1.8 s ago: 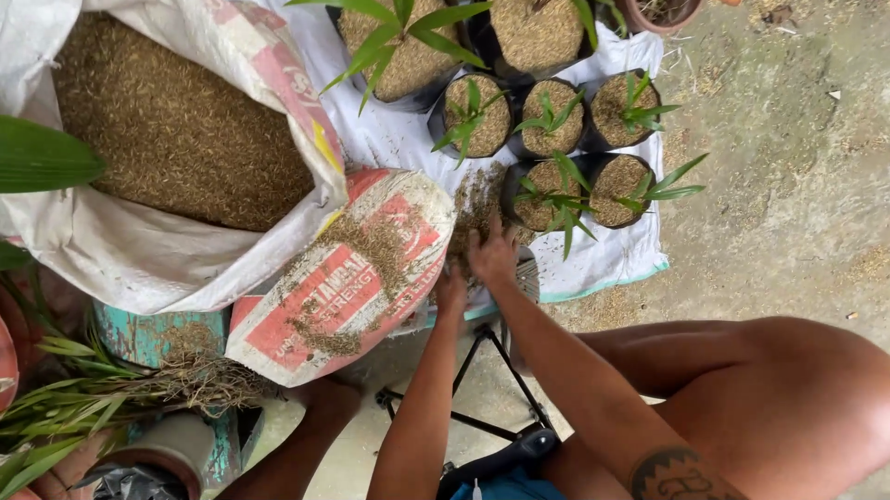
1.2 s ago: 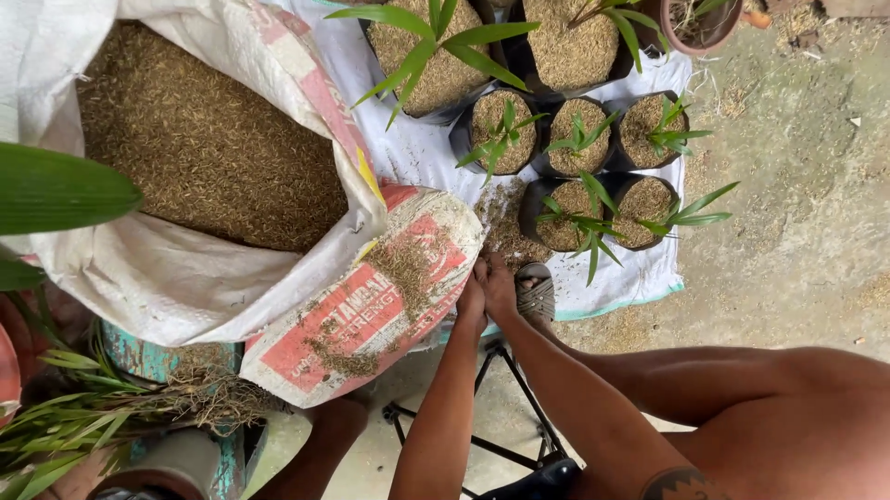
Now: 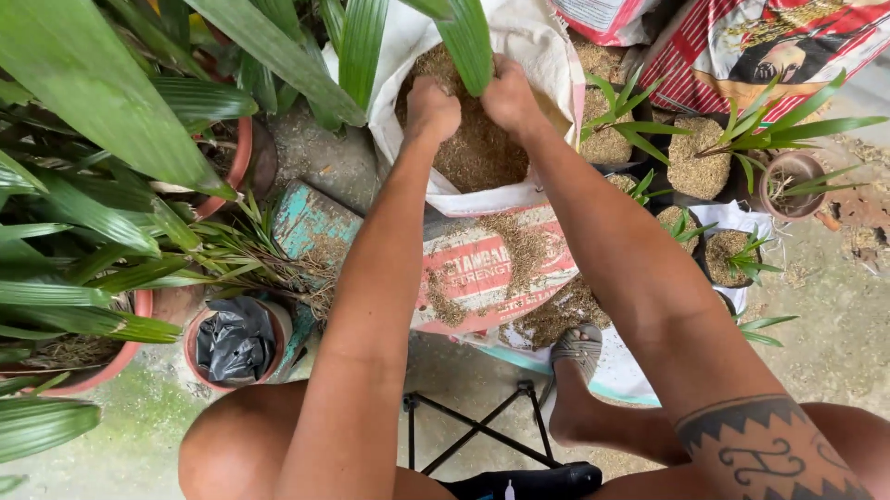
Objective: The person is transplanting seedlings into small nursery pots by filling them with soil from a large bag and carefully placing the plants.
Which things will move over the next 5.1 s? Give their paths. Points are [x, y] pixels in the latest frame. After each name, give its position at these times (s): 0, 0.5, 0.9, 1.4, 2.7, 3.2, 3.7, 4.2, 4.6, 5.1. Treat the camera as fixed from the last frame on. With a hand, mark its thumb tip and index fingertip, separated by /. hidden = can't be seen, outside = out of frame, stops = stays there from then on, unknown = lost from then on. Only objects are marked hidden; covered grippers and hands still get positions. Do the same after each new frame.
large white sack of soil mix: [473, 122] [473, 122] [473, 122] [473, 122] [473, 122] [473, 122] [467, 108] stops
left hand: [443, 104]/[449, 98] [425, 87]/[437, 84] [456, 80]/[438, 70] [422, 133]/[416, 107] [432, 191]/[423, 164] [416, 162]/[405, 138] [414, 181]/[401, 134] [414, 180]/[400, 133] [418, 181]/[404, 135] [425, 181]/[405, 130]
right hand: [470, 73]/[468, 78] [475, 88]/[472, 90] [498, 153]/[510, 132] [489, 140]/[489, 133] outside [802, 91]/[798, 81] [467, 152]/[478, 146] [475, 156]/[469, 139] [457, 124]/[463, 137] [432, 84]/[446, 112]

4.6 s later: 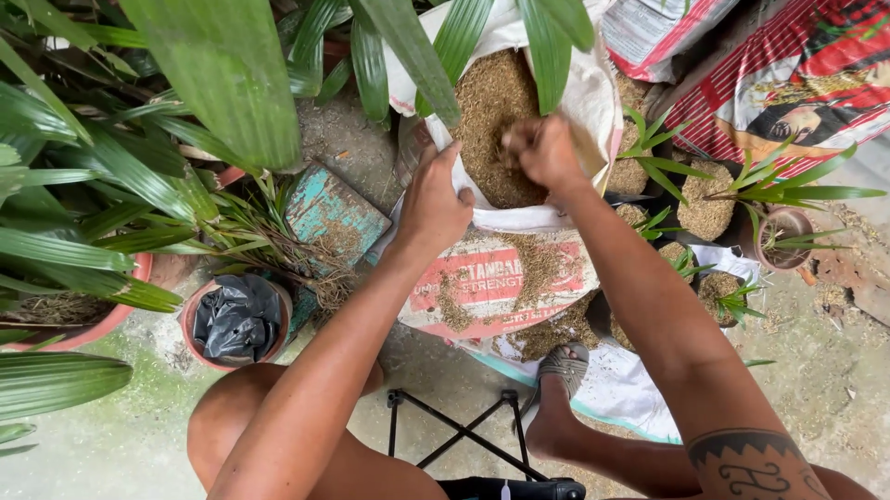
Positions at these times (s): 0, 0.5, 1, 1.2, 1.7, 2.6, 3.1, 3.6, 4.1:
right hand: [501, 140]/[504, 153] [487, 98]/[494, 127] [511, 140]/[533, 125] [503, 182]/[526, 175] [506, 93]/[516, 95] [489, 215]/[481, 166] [500, 132]/[506, 113] [499, 97]/[505, 73] [513, 109]/[556, 117]

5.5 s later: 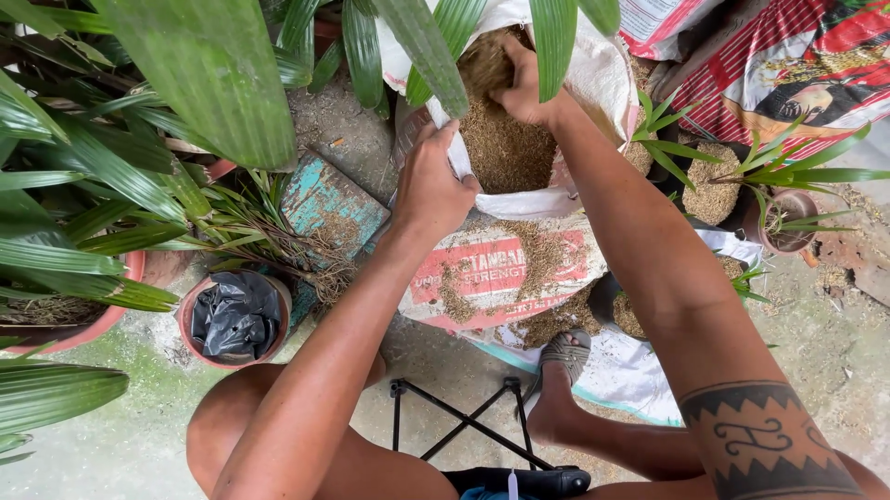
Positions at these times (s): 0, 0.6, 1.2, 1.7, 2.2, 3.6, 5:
large white sack of soil mix: [521, 111] [521, 111] [516, 110] [518, 115] [520, 114] [517, 136] [546, 118]
left hand: [473, 180]/[453, 116] [467, 185]/[451, 126] [463, 181]/[452, 125] [468, 189]/[451, 128] [478, 185]/[448, 119] [472, 176]/[455, 121] [460, 204]/[447, 151]
right hand: [494, 97]/[479, 50] [557, 149]/[556, 147] [501, 83]/[509, 102] [475, 188]/[474, 134] [559, 34]/[511, 86] [689, 214]/[702, 202] [529, 307]/[566, 301]

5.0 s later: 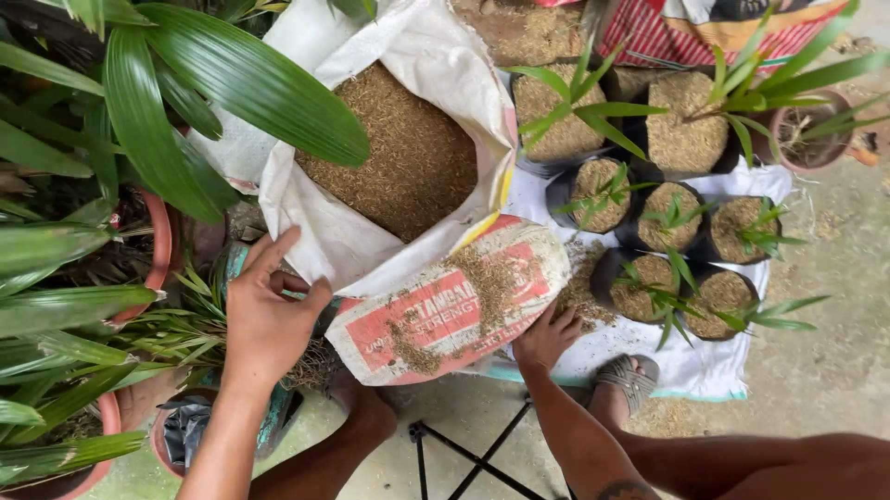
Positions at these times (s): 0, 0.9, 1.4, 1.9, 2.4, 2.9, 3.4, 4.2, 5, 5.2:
large white sack of soil mix: [389, 156] [371, 173] [369, 164] [369, 168] [372, 167] [367, 166] [370, 168] [358, 175] [361, 174] [370, 168]
left hand: [318, 288]/[286, 236] [317, 282]/[286, 225] [325, 277]/[284, 224] [324, 280]/[282, 225] [329, 279]/[283, 224] [327, 279]/[283, 224] [329, 281]/[280, 222] [298, 294]/[271, 237] [303, 291]/[275, 233] [330, 278]/[283, 223]
right hand: [515, 316]/[555, 298] [569, 224]/[543, 248] [345, 159]/[344, 133] [332, 170]/[352, 193] [338, 156]/[336, 144] [313, 109]/[355, 138] [322, 167]/[332, 174] [349, 186]/[357, 189] [345, 162]/[364, 174] [326, 152]/[359, 159]

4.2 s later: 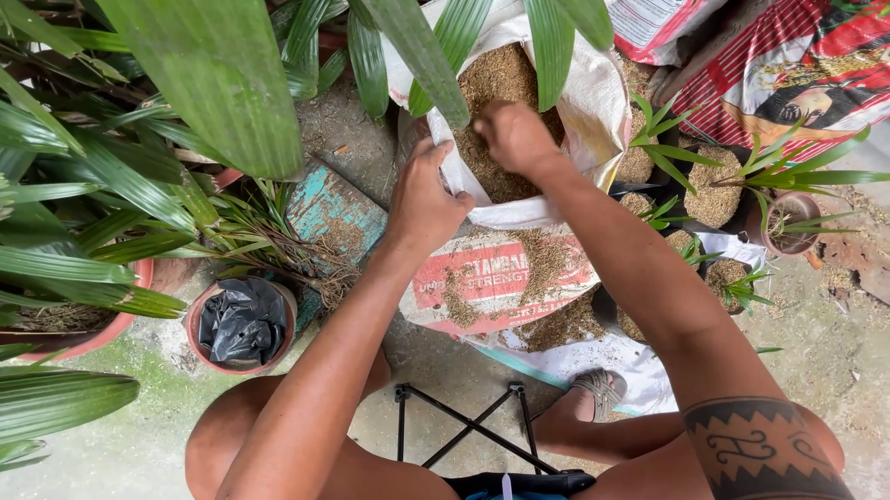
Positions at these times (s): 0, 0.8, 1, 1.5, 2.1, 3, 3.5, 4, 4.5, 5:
right hand: [482, 135]/[482, 141] [490, 112]/[495, 130] [479, 99]/[499, 115] [474, 170]/[460, 126] [493, 104]/[522, 81] [496, 211]/[466, 145] [488, 128]/[519, 70] [519, 75]/[515, 57] [475, 196]/[520, 155] [486, 131]/[526, 108]

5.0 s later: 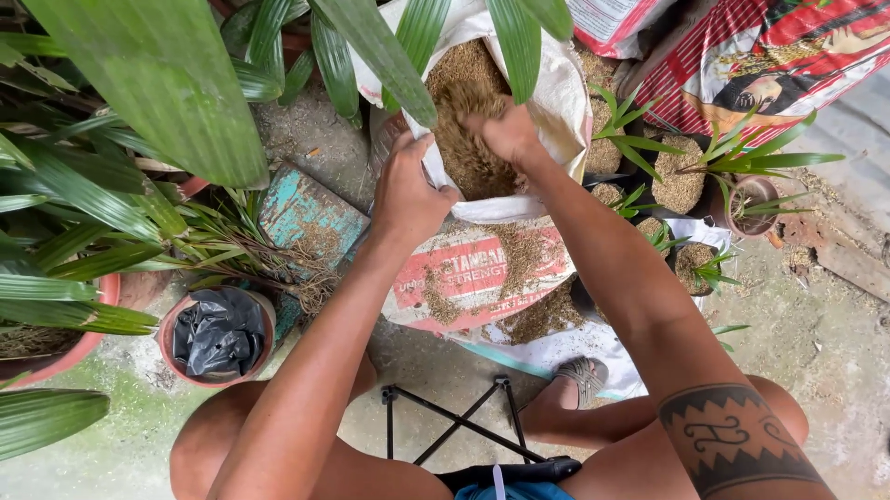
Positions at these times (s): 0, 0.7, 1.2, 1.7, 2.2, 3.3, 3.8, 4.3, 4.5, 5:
right hand: [457, 128]/[496, 104] [453, 67]/[459, 72] [477, 184]/[451, 145] [468, 60]/[486, 48] [470, 42]/[513, 27] [474, 37]/[503, 48] [422, 115]/[459, 73] [462, 168]/[486, 116] [446, 110]/[469, 88] [465, 43]/[481, 50]

